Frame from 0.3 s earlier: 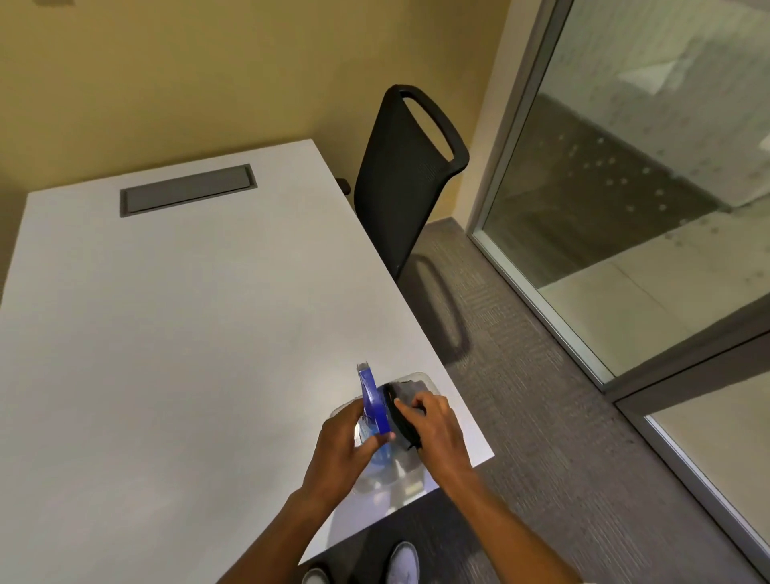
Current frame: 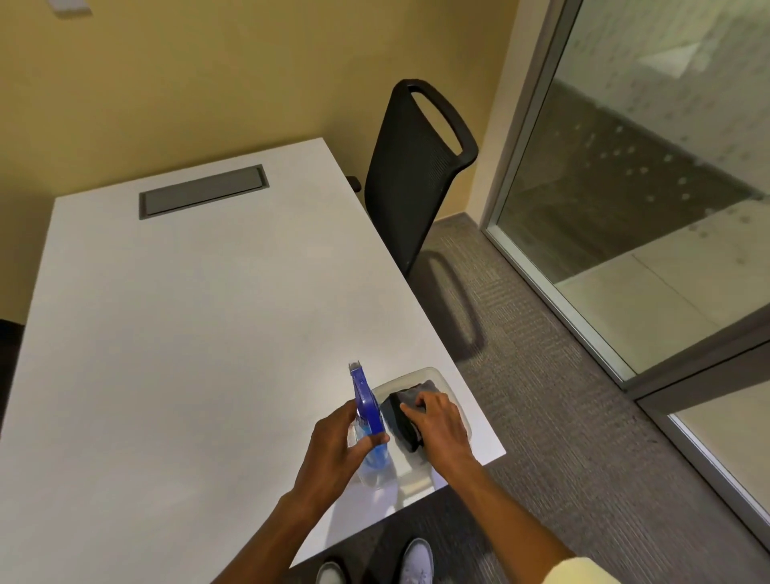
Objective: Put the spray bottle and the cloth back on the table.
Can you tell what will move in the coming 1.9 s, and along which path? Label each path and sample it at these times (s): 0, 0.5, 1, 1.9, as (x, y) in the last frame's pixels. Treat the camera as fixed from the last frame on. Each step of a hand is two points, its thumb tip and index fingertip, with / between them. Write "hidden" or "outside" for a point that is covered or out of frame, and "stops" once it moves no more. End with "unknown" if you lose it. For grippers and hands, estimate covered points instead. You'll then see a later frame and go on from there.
left hand: (378, 433)/(359, 402) (375, 441)/(354, 407) (376, 442)/(356, 406) (377, 458)/(347, 408)
right hand: (403, 408)/(413, 404) (412, 420)/(417, 421) (421, 424)/(415, 414) (422, 436)/(417, 410)

